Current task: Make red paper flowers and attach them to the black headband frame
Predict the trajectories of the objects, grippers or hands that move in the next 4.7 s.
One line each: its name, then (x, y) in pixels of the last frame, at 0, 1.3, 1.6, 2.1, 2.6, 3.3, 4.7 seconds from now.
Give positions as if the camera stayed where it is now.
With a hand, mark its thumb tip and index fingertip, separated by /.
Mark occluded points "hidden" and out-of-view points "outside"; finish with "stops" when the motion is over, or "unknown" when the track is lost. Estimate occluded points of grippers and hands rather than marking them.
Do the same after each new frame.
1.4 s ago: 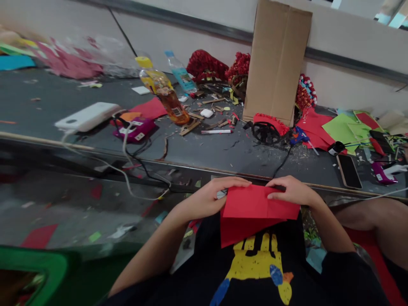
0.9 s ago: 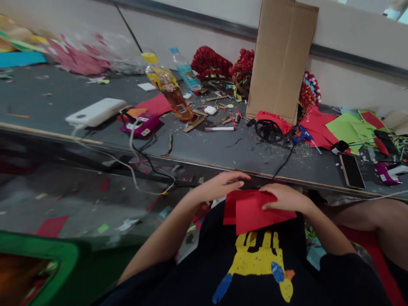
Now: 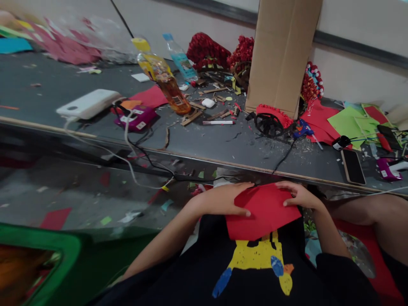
red paper sheet: (263, 211) (261, 191) (271, 173) (271, 173) (260, 154) (278, 157) (230, 159)
left hand: (252, 216)/(256, 184) (264, 169)/(255, 175) (244, 168)/(232, 171) (262, 161)/(261, 158) (229, 128)/(231, 129) (236, 136)/(239, 113) (208, 146)/(201, 126)
right hand: (282, 206)/(275, 188) (268, 170)/(268, 172) (286, 160)/(284, 164) (279, 158)/(275, 161) (329, 138)/(323, 142) (309, 142)/(306, 140) (255, 146)/(256, 145)

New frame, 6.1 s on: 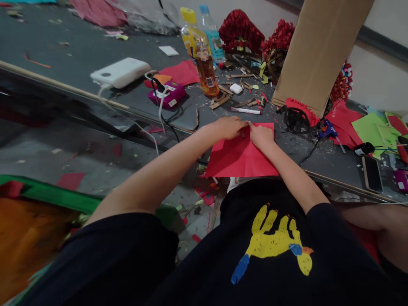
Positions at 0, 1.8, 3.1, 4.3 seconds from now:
red paper sheet: (244, 153) (243, 155) (258, 133) (259, 133)
right hand: (254, 129)/(250, 121) (270, 133)/(269, 132) (278, 143)/(285, 129) (277, 146)/(275, 142)

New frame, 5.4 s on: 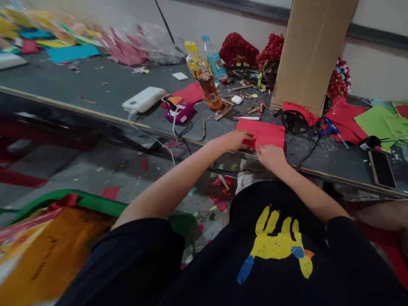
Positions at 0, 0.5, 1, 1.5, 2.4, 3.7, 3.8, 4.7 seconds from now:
red paper sheet: (261, 135) (261, 137) (259, 137) (260, 136) (263, 151) (268, 150) stops
left hand: (251, 148)/(255, 141) (245, 148)/(251, 139) (232, 145)/(239, 137) (264, 154)/(267, 139) (255, 159)/(259, 144) (257, 157)/(259, 152) (257, 159)/(259, 154) (258, 158)/(264, 155)
right hand: (259, 150)/(259, 146) (271, 156)/(271, 147) (285, 159)/(283, 156) (277, 156)/(275, 151) (272, 161)/(272, 149) (286, 158)/(281, 155) (285, 161)/(281, 158) (281, 158)/(274, 156)

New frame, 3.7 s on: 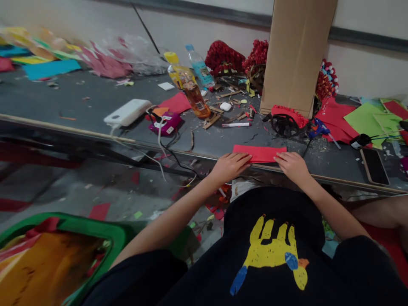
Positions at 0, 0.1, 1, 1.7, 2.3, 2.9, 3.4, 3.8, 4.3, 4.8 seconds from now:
red paper sheet: (259, 154) (260, 153) (259, 152) (259, 152) (260, 147) stops
left hand: (249, 163)/(251, 156) (249, 164)/(251, 159) (250, 163)/(256, 159) (249, 163)/(257, 159) (252, 156)/(258, 152) (261, 171)/(260, 154) (240, 166)/(240, 151) (236, 153)/(239, 151) (236, 149)/(238, 146) (243, 143)/(240, 137)
right hand: (279, 161)/(273, 158) (278, 164)/(274, 161) (274, 161)/(267, 159) (274, 161)/(267, 158) (273, 156)/(267, 153) (263, 161)/(260, 154) (287, 160)/(283, 157) stops

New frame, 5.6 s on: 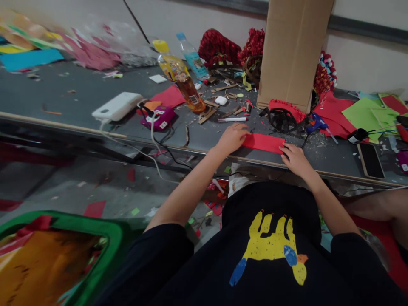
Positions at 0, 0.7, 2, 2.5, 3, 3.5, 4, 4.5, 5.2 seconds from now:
red paper sheet: (261, 143) (264, 142) (259, 142) (259, 147) (263, 156) (272, 152) (275, 149) (291, 154) (299, 165)
left hand: (247, 136)/(252, 136) (258, 146)/(261, 139) (230, 142)/(234, 130) (254, 162)/(258, 152) (256, 158)/(255, 157) (265, 156)/(268, 155) (244, 140)/(249, 140) (263, 152)/(265, 155) (285, 116)/(284, 114)
right hand: (283, 155)/(278, 148) (259, 155)/(257, 148) (282, 160)/(280, 156) (277, 159)/(282, 156) (271, 158)/(271, 158) (277, 153)/(277, 155) (311, 145)/(307, 146) (295, 160)/(289, 163) (304, 170)/(299, 172)

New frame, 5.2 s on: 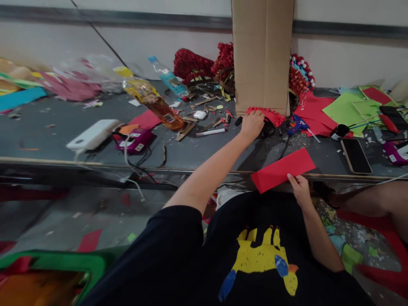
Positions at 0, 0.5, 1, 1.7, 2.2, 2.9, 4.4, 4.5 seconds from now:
red paper sheet: (283, 170) (281, 171) (272, 170) (266, 162) (267, 159) (249, 165) (249, 169) (247, 168)
left hand: (263, 121)/(263, 119) (260, 118)/(260, 117) (255, 161)/(253, 144) (247, 165)/(242, 157) unknown
right hand: (288, 175)/(285, 177) (286, 175)/(283, 178) (274, 175)/(273, 176) (289, 165)/(287, 162) (305, 162)/(304, 161) (294, 172)/(302, 154) (297, 167)/(298, 155) (294, 170)/(294, 159)

